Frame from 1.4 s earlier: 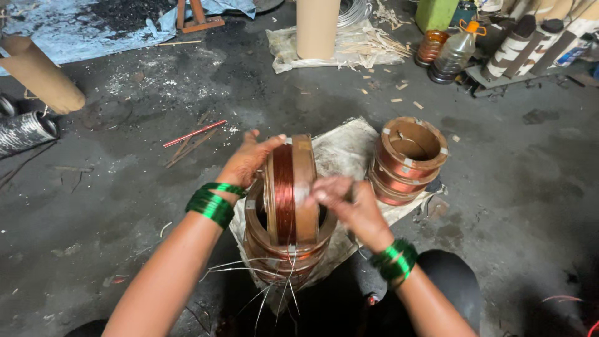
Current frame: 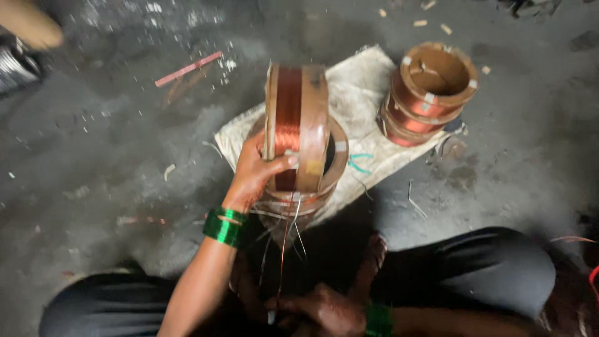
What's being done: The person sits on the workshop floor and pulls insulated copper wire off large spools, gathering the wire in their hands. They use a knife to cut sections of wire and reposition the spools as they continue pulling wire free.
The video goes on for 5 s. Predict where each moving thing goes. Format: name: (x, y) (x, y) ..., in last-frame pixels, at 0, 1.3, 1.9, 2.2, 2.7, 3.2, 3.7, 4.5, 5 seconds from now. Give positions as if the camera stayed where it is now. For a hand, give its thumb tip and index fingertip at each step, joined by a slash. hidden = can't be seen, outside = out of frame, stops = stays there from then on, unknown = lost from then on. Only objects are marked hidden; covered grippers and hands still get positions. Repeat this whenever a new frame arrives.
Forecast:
large copper wire spool: (296, 127) (285, 137) stops
steel knife: hidden (380, 202) (300, 183) (300, 184) (299, 186) (292, 237) (292, 229) (293, 217) (304, 187)
loose end of copper wire: (283, 257) (300, 212) (299, 220) (297, 223) (302, 231) (297, 226) (293, 226) (292, 228) (288, 224)
left hand: (295, 159)/(294, 136) (291, 263)/(302, 249) (292, 278)/(301, 260) (292, 273)/(303, 261) (293, 273)/(305, 272) (288, 274)/(299, 274) (285, 276)/(296, 278) (271, 301)/(285, 281) (276, 291)/(282, 285)
right hand: (298, 327)/(274, 302) (376, 226)/(375, 212) (326, 196)/(330, 183) (319, 221)/(316, 214) (325, 209)/(324, 210) (323, 223)/(319, 221) (324, 220)/(317, 212) (323, 239)/(319, 236) (327, 201)/(338, 198)

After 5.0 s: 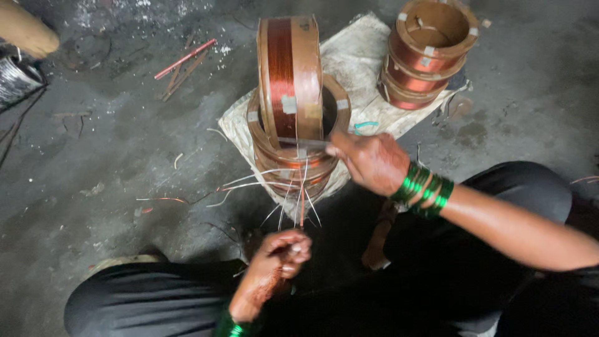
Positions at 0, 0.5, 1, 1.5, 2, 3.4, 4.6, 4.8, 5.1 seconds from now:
steel knife: (314, 143) (312, 118) (302, 200) (302, 147) (299, 168) (296, 213) (288, 233) (295, 155) outside
left hand: (297, 250)/(302, 243) (313, 248)/(313, 251) (310, 249)/(309, 257) (304, 252)/(305, 260) (304, 256)/(309, 261) (301, 250)/(312, 253) (299, 254)/(309, 254) (303, 255)/(314, 252) (308, 253)/(320, 249)
right hand: (337, 154)/(348, 151) (343, 148)/(336, 138) (331, 186)/(315, 173) (331, 162)/(322, 153) (338, 185)/(340, 185) (327, 200)/(324, 194) (321, 195)/(316, 191) (375, 40)/(354, 60) (303, 27)/(314, 16)

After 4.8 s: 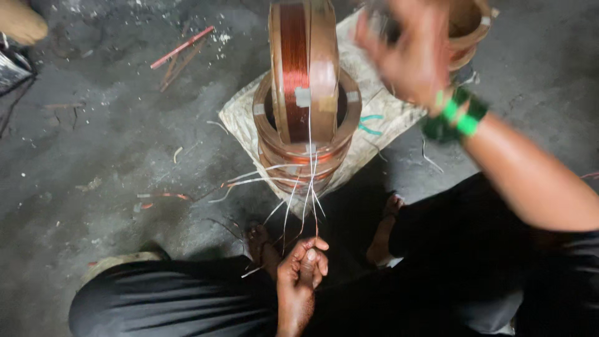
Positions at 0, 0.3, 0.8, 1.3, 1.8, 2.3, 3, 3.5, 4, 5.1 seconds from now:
steel knife: (308, 148) outside outside outside outside outside (319, 126) (314, 181) (327, 117) hidden
loose end of copper wire: (313, 187) (315, 187) (311, 186) (311, 199) (230, 158) (311, 200) (323, 194) (320, 189) (325, 190) (331, 178)
left hand: (314, 252)/(324, 248) (318, 249)/(329, 244) (304, 249)/(310, 237) (302, 263)/(312, 266) (193, 211)/(193, 179) (317, 255)/(315, 259) (322, 251)/(324, 255) (323, 249)/(325, 253) (323, 245)/(329, 251) (324, 250)/(313, 225)
right hand: (394, 25)/(369, 47) (317, 11)/outside (306, 19)/(314, 5) (299, 17)/outside (294, 14)/outside (301, 13)/outside (354, 132)/(351, 132) (341, 170)/(342, 160) (347, 135)/(357, 128) (389, 174)/(388, 172)

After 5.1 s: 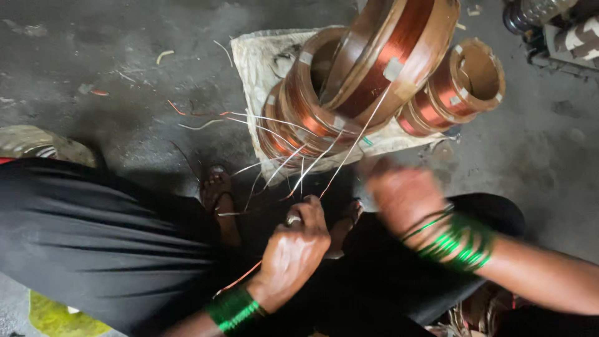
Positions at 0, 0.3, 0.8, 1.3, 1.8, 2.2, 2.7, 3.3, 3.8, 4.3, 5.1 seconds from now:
steel knife: hidden hidden (352, 146) (330, 170) (308, 194) (290, 195) (351, 107) (376, 70) (331, 117) (325, 146) (339, 116)
loose end of copper wire: (344, 161) (341, 163) (340, 163) (336, 169) (322, 170) (319, 167) (314, 169) (261, 113) (301, 166) (300, 165) (301, 172)
left hand: (305, 224)/(306, 197) (304, 219)/(303, 196) (301, 221)/(302, 198) (299, 225)/(302, 201) (294, 217)/(302, 224) (290, 219)/(299, 225) (285, 223)/(293, 227) (186, 132)/(213, 96) (266, 231)/(280, 231) (253, 243)/(276, 206) (275, 229)/(282, 235)
right hand: (387, 182)/(387, 180) (396, 149)/(397, 142) (387, 168)/(391, 169) (400, 147)/(404, 152) (349, 189)/(347, 178) (332, 194)/(335, 194) (364, 147)/(360, 137) (390, 106)/(387, 111) (369, 157)/(369, 153) (359, 162)/(362, 161) (352, 144)/(358, 144)

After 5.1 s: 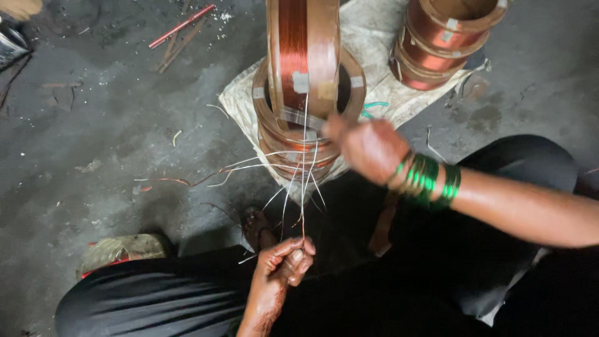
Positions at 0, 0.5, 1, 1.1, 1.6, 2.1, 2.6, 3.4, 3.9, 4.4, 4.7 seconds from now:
large copper wire spool: (303, 60) (303, 60) (303, 60) (303, 60) (303, 60) (303, 60) (303, 60) (303, 60) (303, 60) (317, 38) (344, 28)
steel knife: (311, 122) (318, 208) (313, 211) (312, 212) (308, 215) (339, 98) (320, 101) (304, 198) (284, 207) (388, 35) outside
loose end of copper wire: (303, 187) (309, 175) (312, 182) (310, 185) (312, 181) (260, 145) (304, 181) (301, 182) (301, 180) (302, 169) (302, 169)
left hand: (300, 249)/(309, 252) (304, 254)/(301, 224) (307, 257)/(303, 226) (307, 256)/(303, 226) (295, 258)/(301, 228) (228, 203)/(228, 180) (286, 258)/(303, 232) (288, 263)/(301, 236) (298, 257)/(310, 254) (262, 46)/(274, 52) (321, 40)/(312, 38)
right hand: (335, 141)/(342, 137) (355, 192)/(349, 182) (358, 141)/(363, 131) (357, 158)/(361, 146) (335, 211)/(333, 205) (361, 121)/(367, 129) (353, 129)/(356, 129) (342, 196)/(337, 189) (327, 208)/(322, 208) (387, 67)/(372, 76) (416, 23)/(392, 40)

